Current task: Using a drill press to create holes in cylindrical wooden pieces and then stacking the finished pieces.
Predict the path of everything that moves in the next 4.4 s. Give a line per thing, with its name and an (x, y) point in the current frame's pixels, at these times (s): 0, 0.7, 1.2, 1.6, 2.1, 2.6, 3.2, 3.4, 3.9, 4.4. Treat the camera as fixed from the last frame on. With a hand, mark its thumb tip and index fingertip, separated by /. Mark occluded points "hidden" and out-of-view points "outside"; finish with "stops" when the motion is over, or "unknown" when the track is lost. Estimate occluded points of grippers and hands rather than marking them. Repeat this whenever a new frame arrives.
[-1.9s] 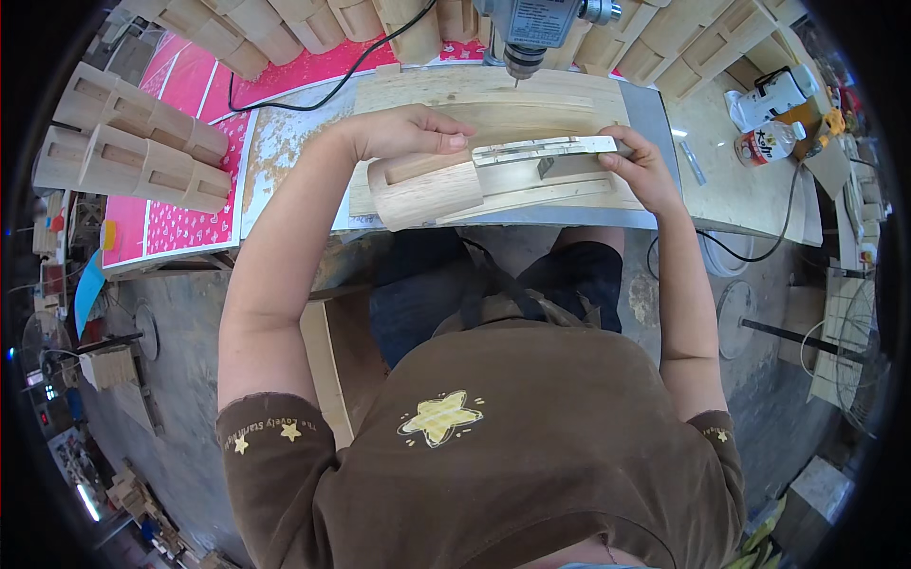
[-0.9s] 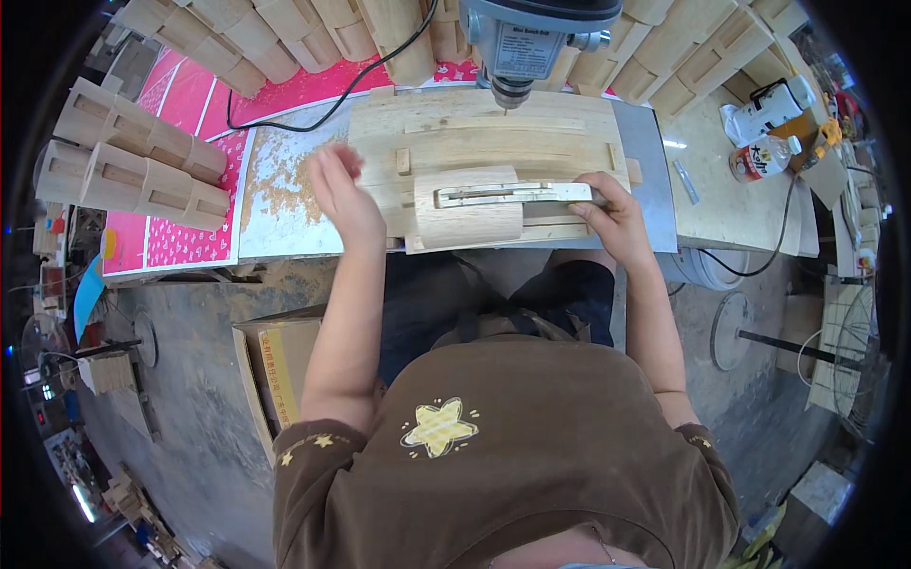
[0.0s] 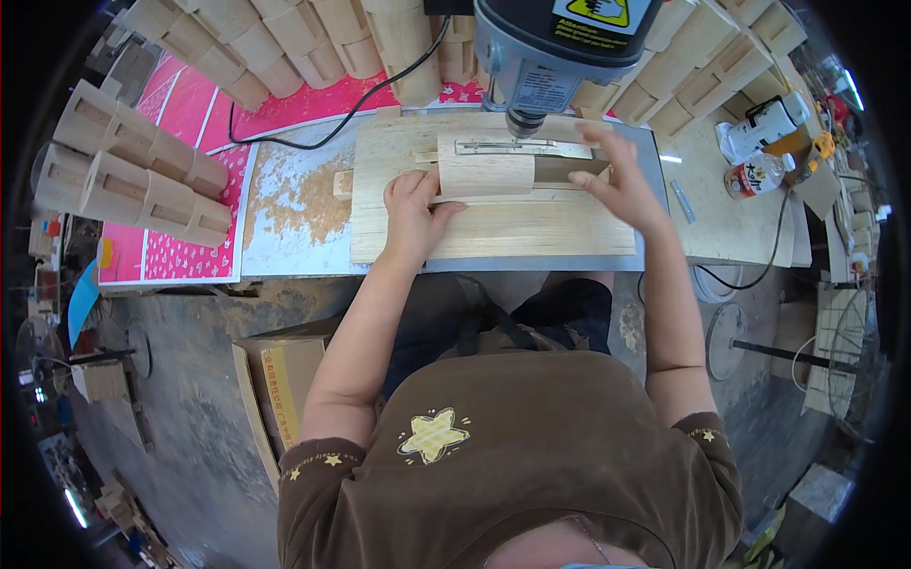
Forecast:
slotted wooden cylinder: (485, 165) (478, 167) (482, 172) (518, 166) (517, 165) (515, 164) (428, 193) (437, 199) (500, 183) (478, 167)
wooden drilling jig with guide bar: (527, 166) (520, 168) (523, 173) (559, 169) (557, 171) (555, 168) (546, 191) (540, 197) (540, 189) (520, 169)
metal drill press feed lever with red knob: hidden (631, 98) (632, 113) (649, 34) (608, 119) (636, 28) hidden hidden hidden hidden
left hand: (459, 210)/(446, 168) (453, 204)/(443, 175) (459, 209)/(448, 180) (489, 204)/(475, 160) (489, 204)/(478, 165) (495, 199)/(476, 166) (401, 194)/(395, 205) (409, 176)/(404, 202) (486, 231)/(460, 185) (458, 212)/(439, 169)
right hand: (575, 176)/(582, 134) (638, 122)/(640, 127) (626, 141)/(634, 149) outside/(654, 2) (589, 158)/(587, 152) outside (590, 186)/(591, 166) (588, 191)/(589, 172) (580, 190)/(584, 157) (582, 145)/(600, 102)

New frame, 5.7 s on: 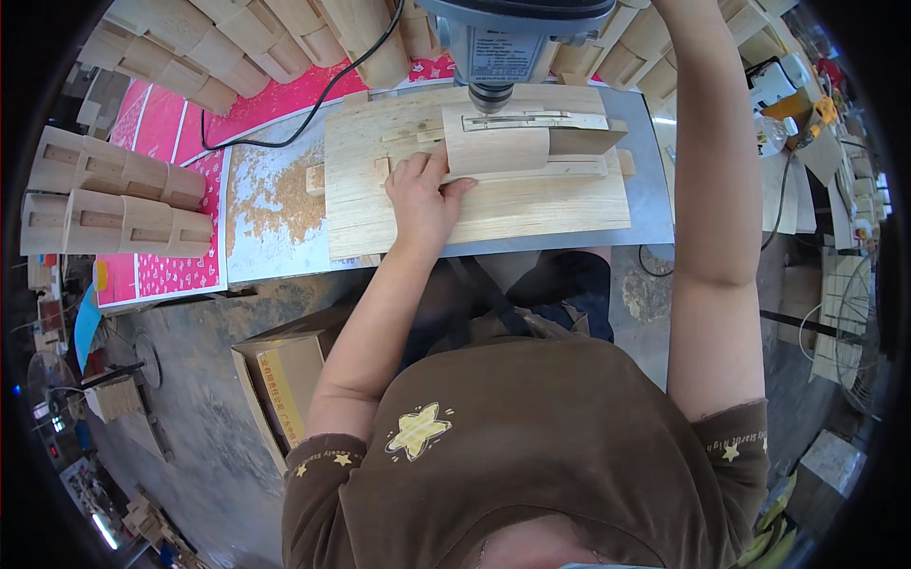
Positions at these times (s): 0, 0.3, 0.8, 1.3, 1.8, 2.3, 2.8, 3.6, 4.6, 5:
slotted wooden cylinder: (495, 141) (491, 141) (493, 141) (492, 141) (368, 199) (412, 171) (471, 152) (453, 146) stops
wooden drilling jig with guide bar: (541, 142) (535, 142) (538, 143) (537, 142) (527, 167) (530, 163) (519, 154) (500, 144) stops
metal drill press feed lever with red knob: hidden (611, 49) (610, 71) hidden hidden hidden hidden hidden (600, 74) (616, 49)
left hand: (471, 185)/(451, 144) (466, 186)/(445, 146) (466, 186)/(446, 145) (468, 181)/(445, 152) (330, 205)/(333, 209) (377, 148)/(377, 173) (436, 143)/(424, 154) (438, 193)/(404, 141) (434, 193)/(417, 156) (437, 193)/(421, 156)
right hand: outside (646, 44)/(626, 49) (611, 103)/(613, 95) (569, 107)/(577, 86) (570, 159)/(571, 134) (572, 156)/(575, 133) (557, 157)/(560, 126) (548, 152)/(564, 105) (598, 122)/(592, 116) (645, 41)/(637, 49)

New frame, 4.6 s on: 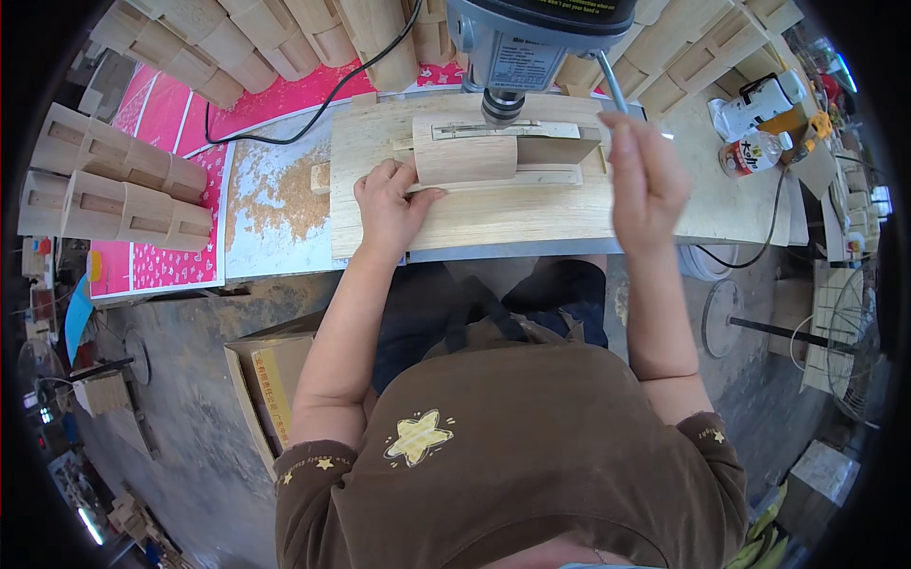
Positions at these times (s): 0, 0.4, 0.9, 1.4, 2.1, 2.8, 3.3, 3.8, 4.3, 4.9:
slotted wooden cylinder: (465, 149) (461, 152) (500, 149) (503, 147) (501, 146) (238, 227) (30, 240) (53, 185) (48, 198) (48, 198)
wooden drilling jig with guide bar: (510, 151) (505, 152) (543, 151) (546, 150) (544, 152) (505, 223) (522, 241) (525, 223) (524, 223) (528, 215)
metal drill press feed lever with red knob: (613, 85) (630, 63) (634, 60) (612, 88) hidden hidden hidden outside stops
left hand: (440, 196)/(426, 158) (443, 196)/(429, 158) (473, 192)/(457, 153) (471, 191)/(457, 152) (473, 186)/(451, 154) (194, 265)/(218, 238) unknown
right hand: (610, 131)/(604, 125) (658, 57)/(649, 64) (672, 47)/(652, 55) (616, 121)/(611, 113) (576, 152)/(583, 128) (565, 208)/(569, 179) (574, 235)/(580, 206) (576, 223)/(587, 197) (576, 224)/(586, 199) (577, 217)/(587, 191)

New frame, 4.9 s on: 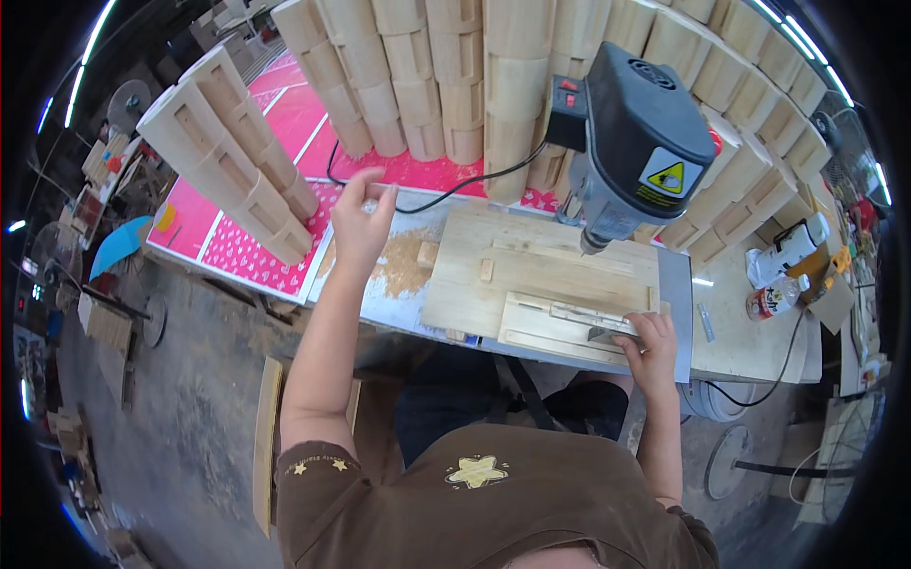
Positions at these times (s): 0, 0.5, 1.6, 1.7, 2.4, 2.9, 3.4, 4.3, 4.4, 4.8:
slotted wooden cylinder: (518, 24) (521, 9) (531, 312) (544, 313) (574, 275) (553, 266) (556, 266) (586, 270) stops
wooden drilling jig with guide bar: (584, 330) (582, 327) (586, 323) (584, 323) (602, 283) (584, 277) (588, 276) (616, 282) stops
metal drill press feed lever with red knob: (713, 144) (713, 144) hidden hidden hidden hidden (702, 217) (678, 236) (676, 237) (666, 244)
left hand: (395, 189)/(382, 172) (542, 48)/(480, 5) (516, 290)/(503, 277) (530, 294)/(502, 263) (547, 320)/(534, 268) (519, 300)/(518, 263) (522, 299)/(522, 261) (547, 303)/(549, 264) stops
right hand: (620, 340)/(632, 320) (617, 338)/(630, 316) (619, 327)/(626, 303) (618, 327)/(626, 303) (621, 290)/(629, 266) (673, 232)/(691, 209) (718, 196)/(716, 197) (718, 120)/(709, 122) (721, 129)/(711, 136) (658, 279)/(652, 272)

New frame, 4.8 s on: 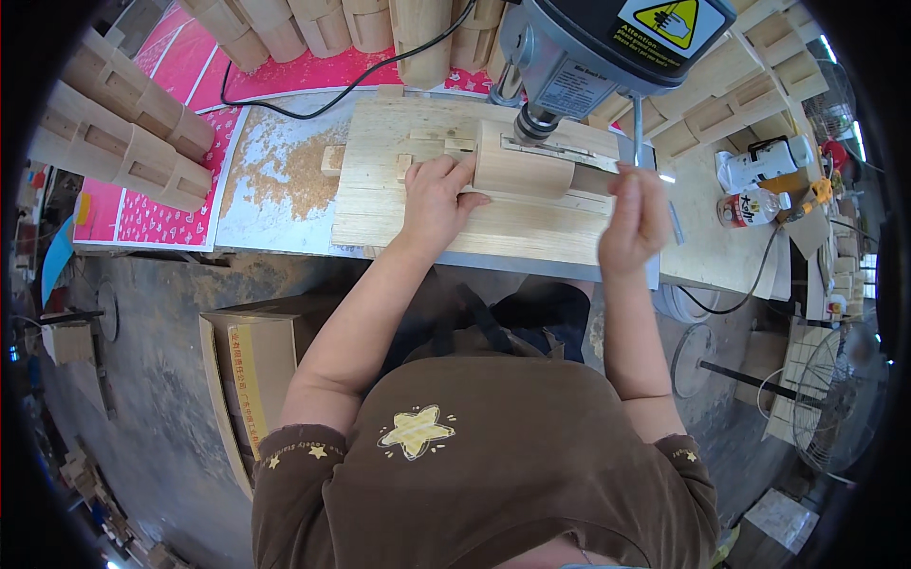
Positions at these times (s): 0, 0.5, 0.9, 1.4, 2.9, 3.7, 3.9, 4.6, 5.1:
slotted wooden cylinder: (524, 161) (527, 161) (528, 161) (401, 193) (490, 154) (493, 156) (505, 158) (528, 159) (531, 161)
wooden drilling jig with guide bar: (564, 174) (568, 174) (567, 174) (543, 196) (534, 166) (535, 169) (547, 169) (568, 173) (571, 174)
metal drill press feed lever with red knob: (638, 131) (705, 67) hidden hidden (732, 40) (641, 131) (699, 71) (633, 130) hidden
left hand: (484, 200)/(482, 155) (483, 201)/(479, 157) (491, 198)/(478, 163) (376, 202)/(360, 199) (453, 202)/(445, 157) (451, 200)/(444, 155) (464, 201)/(460, 157) (484, 202)/(481, 157) (495, 199)/(483, 156)
right hand: (627, 173)/(619, 165) (719, 41)/(707, 36) (601, 163)/(608, 141) (583, 197)/(591, 175) (742, 34)/(749, 20) (630, 168)/(628, 167) (718, 34)/(705, 50) (607, 172)/(605, 166) (711, 9)/outside

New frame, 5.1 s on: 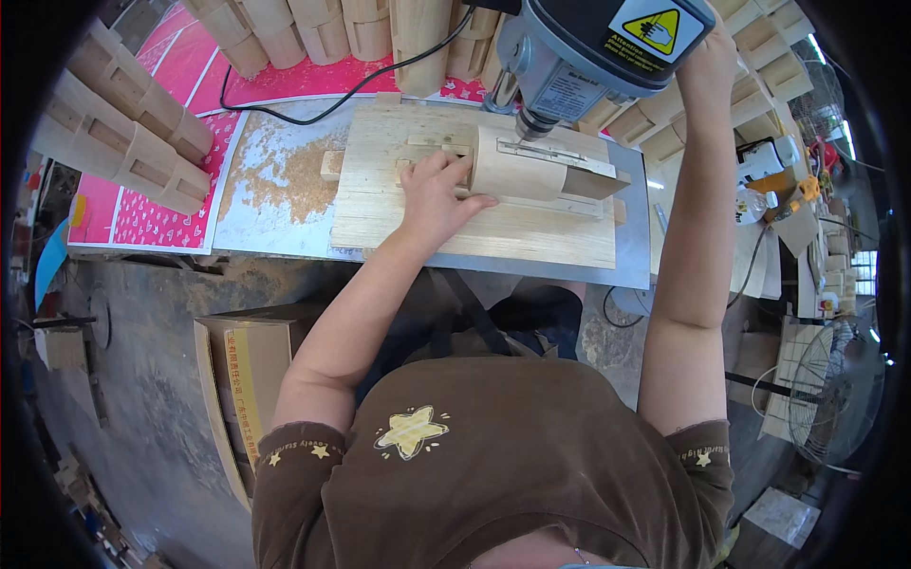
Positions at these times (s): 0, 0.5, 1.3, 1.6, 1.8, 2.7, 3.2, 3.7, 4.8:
slotted wooden cylinder: (520, 165) (472, 179) (450, 194) (493, 185) (497, 164) (479, 160) (480, 162) (514, 164) (506, 163)
wooden drilling jig with guide bar: (558, 176) (525, 192) (523, 206) (532, 197) (537, 176) (521, 171) (521, 172) (555, 177) (545, 173)
metal drill press feed lever with red knob: hidden hidden hidden hidden hidden (666, 103) (619, 133) (690, 63) (661, 87)
left hand: (485, 203)/(473, 162) (441, 214)/(429, 187) (432, 166)/(421, 193) (471, 217)/(441, 178) (472, 218)/(449, 163) (444, 205)/(435, 159) (447, 202)/(439, 157) (476, 204)/(471, 160) (476, 202)/(470, 159)
right hand: (690, 12)/(679, 3) (577, 197)/(584, 177) (576, 210)/(580, 191) (577, 207)/(583, 182) (577, 186)/(582, 157) (692, 79)/(678, 84) (606, 170)/(599, 165) (703, 30)/(682, 41) (695, 62)/(679, 65)

